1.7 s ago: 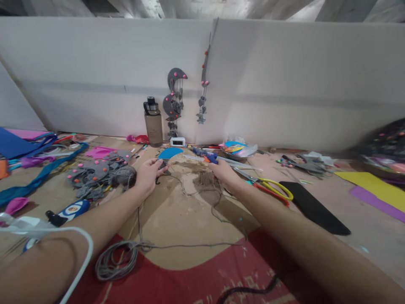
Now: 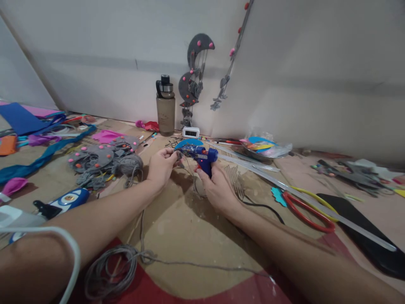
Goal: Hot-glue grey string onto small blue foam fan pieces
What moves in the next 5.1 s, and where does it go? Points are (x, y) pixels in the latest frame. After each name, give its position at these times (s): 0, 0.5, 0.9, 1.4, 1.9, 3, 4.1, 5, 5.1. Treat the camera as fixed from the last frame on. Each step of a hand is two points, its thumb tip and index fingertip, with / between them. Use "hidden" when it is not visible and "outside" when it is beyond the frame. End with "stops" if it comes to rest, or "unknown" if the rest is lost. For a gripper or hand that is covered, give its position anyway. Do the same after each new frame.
blue hot glue gun: (204, 158) (206, 157) (208, 156) (210, 156) hidden (233, 164) stops
blue foam crescent partly wrapped in grey string: (184, 147) (184, 145) (183, 144) (182, 142) (181, 142) (200, 151) (200, 154) stops
long grey string: (189, 172) (191, 171) (191, 170) (190, 170) (190, 170) (196, 162) (199, 164) stops
left hand: (180, 151)/(179, 153) (180, 150)/(179, 151) (179, 149)/(178, 150) (178, 148)/(176, 149) (177, 147)/(175, 149) (194, 156)/(191, 156) (192, 158)/(190, 159) (191, 158)/(186, 160) (190, 158)/(186, 160)

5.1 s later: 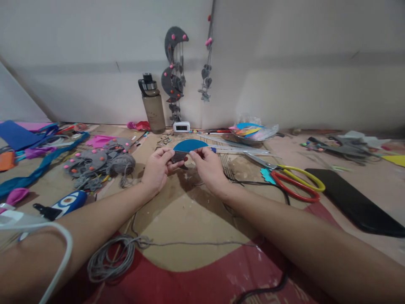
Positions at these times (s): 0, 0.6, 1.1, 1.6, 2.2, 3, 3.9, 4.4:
blue foam crescent partly wrapped in grey string: (184, 149) (185, 148) (187, 148) (184, 149) (184, 149) (186, 147) (176, 149) (174, 147)
right hand: (192, 151)/(192, 155) (191, 152)/(191, 156) (193, 151)/(193, 155) (188, 154)/(188, 158) (187, 155)/(189, 158) (191, 152)/(193, 156) (185, 159)/(181, 159) (188, 159)/(186, 158)

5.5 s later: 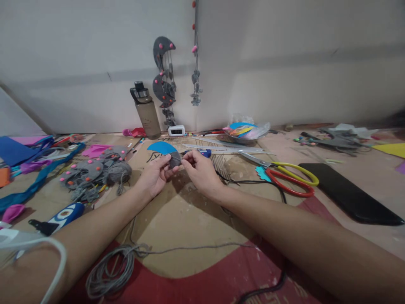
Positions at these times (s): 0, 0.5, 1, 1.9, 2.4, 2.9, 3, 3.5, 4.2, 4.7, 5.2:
blue hot glue gun: (204, 153) (199, 156) (201, 141) (184, 152) (186, 152) (189, 149) (191, 149) (197, 152) (203, 151) hidden hidden
blue foam crescent partly wrapped in grey string: (168, 151) (164, 150) (162, 149) (159, 149) (159, 148) (156, 148) (157, 147) (159, 146) (172, 149) stops
long grey string: (181, 160) (187, 170) (185, 169) (181, 168) (181, 168) (181, 164) (181, 163) (183, 168) (180, 157) (185, 156) (184, 155)
left hand: (170, 157)/(172, 156) (168, 155)/(169, 155) (167, 154)/(164, 156) (167, 153)/(164, 156) (165, 153)/(162, 157) (162, 152)/(160, 153) (162, 151)/(160, 153) (164, 151)/(162, 155) (175, 156)/(171, 158) stops
right hand: (183, 160)/(183, 163) (199, 161)/(207, 156) (199, 151)/(201, 148) (186, 163)/(182, 152) (187, 162)/(184, 152) (190, 160)/(187, 149) (191, 159)/(188, 148) (198, 158)/(203, 157) (182, 158)/(185, 157) (187, 153)/(187, 156) (187, 155)/(185, 157)

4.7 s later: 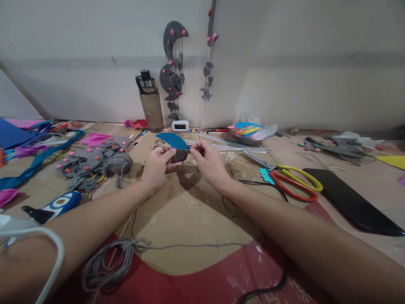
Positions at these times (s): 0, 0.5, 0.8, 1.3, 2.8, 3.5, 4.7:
blue foam crescent partly wrapped in grey string: (177, 144) (177, 145) (178, 144) (179, 146) (184, 146) stops
long grey string: (189, 151) (189, 150) (189, 151) (190, 154) (176, 154) (173, 150) (182, 158)
left hand: (178, 149)/(173, 152) (177, 151)/(173, 152) (178, 151)/(172, 155) (177, 152)/(174, 153) (177, 151)/(176, 154) (170, 148)/(165, 150) (186, 159)/(180, 155)
right hand: (192, 149)/(191, 151) (191, 150)/(189, 152) (191, 150)/(190, 153) (189, 151)/(191, 153) (191, 149)/(197, 153) (194, 146)/(196, 152) (187, 155)/(183, 154)

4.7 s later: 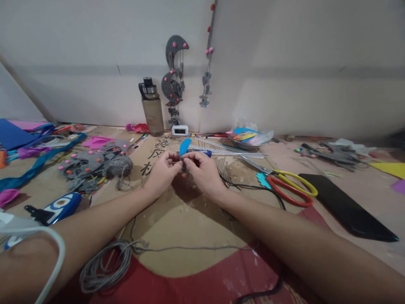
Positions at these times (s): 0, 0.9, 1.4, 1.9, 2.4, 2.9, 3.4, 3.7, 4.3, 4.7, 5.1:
blue foam crescent partly wrapped in grey string: (184, 150) (187, 150) (171, 145) (172, 144) (181, 147) (180, 148) (182, 150) (183, 150) (184, 150) (186, 149) (183, 153)
long grey string: (182, 161) (181, 163) (173, 164) (173, 166) (179, 160) (181, 158) (185, 157) (186, 157) (187, 159) (189, 158) (186, 160)
left hand: (185, 162)/(179, 158) (179, 156)/(177, 156) (164, 149)/(161, 151) (165, 148)/(162, 149) (171, 151)/(170, 151) (171, 151)/(170, 151) (174, 152)/(170, 153) (174, 153)/(171, 154) (174, 155)/(175, 155) (176, 155)/(177, 153) (174, 158)/(171, 156)
right hand: (186, 158)/(182, 158) (185, 163)/(179, 160) (179, 170)/(173, 169) (178, 168)/(181, 160) (180, 159)/(184, 161) (184, 157)/(181, 162) (188, 155)/(189, 156) (189, 154)/(189, 158) (188, 155)/(190, 160) (190, 154)/(192, 158) (187, 156)/(190, 160)

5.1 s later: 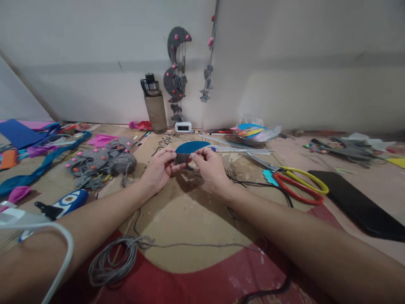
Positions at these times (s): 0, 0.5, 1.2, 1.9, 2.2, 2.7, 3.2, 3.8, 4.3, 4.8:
blue hot glue gun: (213, 149) (213, 149) (213, 149) (213, 149) (213, 149) (213, 149) (202, 151) (212, 141) (202, 140) (197, 146)
blue foam crescent partly wrapped in grey string: (186, 149) (188, 147) (186, 147) (190, 146) (185, 146) (184, 145) (172, 136) (168, 138) (165, 143) (172, 144)
long grey string: (189, 157) (192, 155) (189, 156) (192, 154) (188, 153) (175, 163) (174, 176) (178, 187) (175, 179) (173, 179)
left hand: (177, 155)/(174, 153) (177, 154)/(177, 152) (176, 153)/(178, 151) (182, 154)/(183, 151) (179, 152)/(177, 151) (177, 151)/(175, 148) (167, 143)/(163, 142) (162, 144)/(159, 144) (164, 145)/(160, 145) (168, 146)/(166, 146)
right hand: (191, 153)/(194, 157) (194, 152)/(195, 156) (190, 152)/(192, 157) (195, 150)/(196, 156) (191, 153)/(190, 158) (181, 163)/(174, 167) (199, 152)/(202, 149) (213, 152)/(217, 152) (197, 151)/(199, 146) (196, 156)/(196, 148)

